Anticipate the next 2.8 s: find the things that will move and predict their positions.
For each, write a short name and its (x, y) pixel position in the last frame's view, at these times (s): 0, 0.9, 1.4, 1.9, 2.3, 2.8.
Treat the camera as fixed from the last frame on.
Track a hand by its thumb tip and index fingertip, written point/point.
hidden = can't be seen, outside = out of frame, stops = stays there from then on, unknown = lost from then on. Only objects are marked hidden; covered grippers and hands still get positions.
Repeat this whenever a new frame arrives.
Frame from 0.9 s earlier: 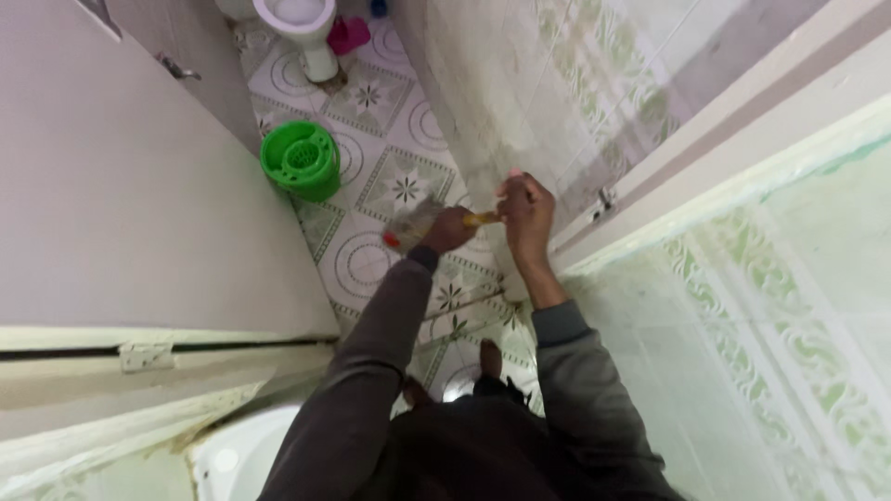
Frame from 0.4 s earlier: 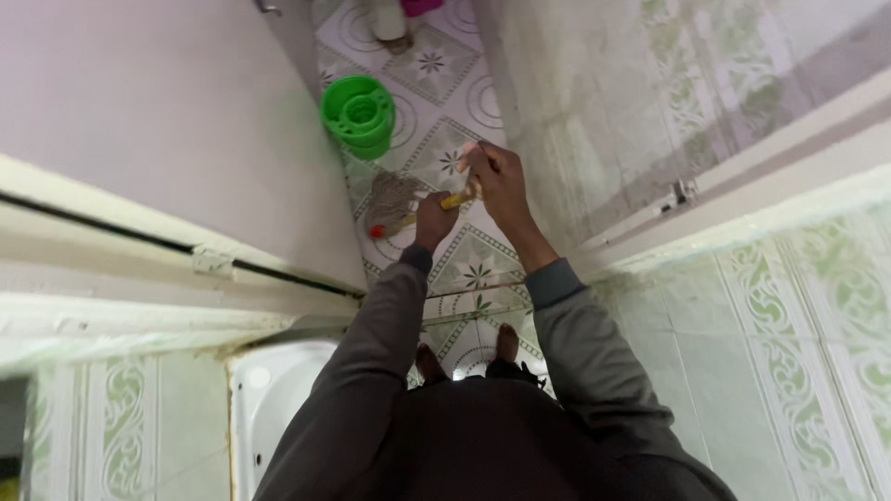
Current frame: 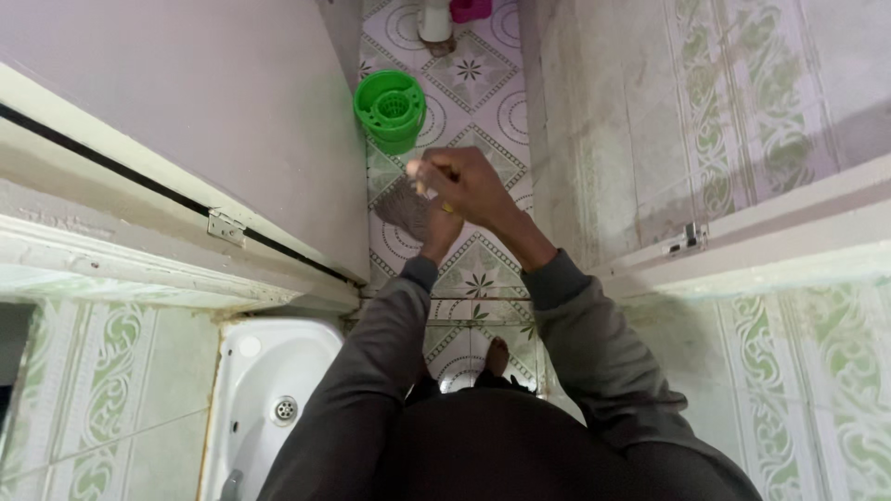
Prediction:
string mop with yellow handle: (411, 209) (494, 145) (436, 160) (446, 203) (510, 175) (582, 185)
left hand: (465, 195)/(465, 199) (511, 171)/(507, 171) (464, 175)/(460, 167) (488, 168)/(482, 169) (552, 169)/(547, 173) (612, 173)/(599, 183)
right hand: (418, 165)/(423, 183) (530, 140)/(526, 161) (462, 151)/(466, 170) (495, 106)/(515, 134) (544, 137)/(567, 160) (642, 71)/(646, 107)

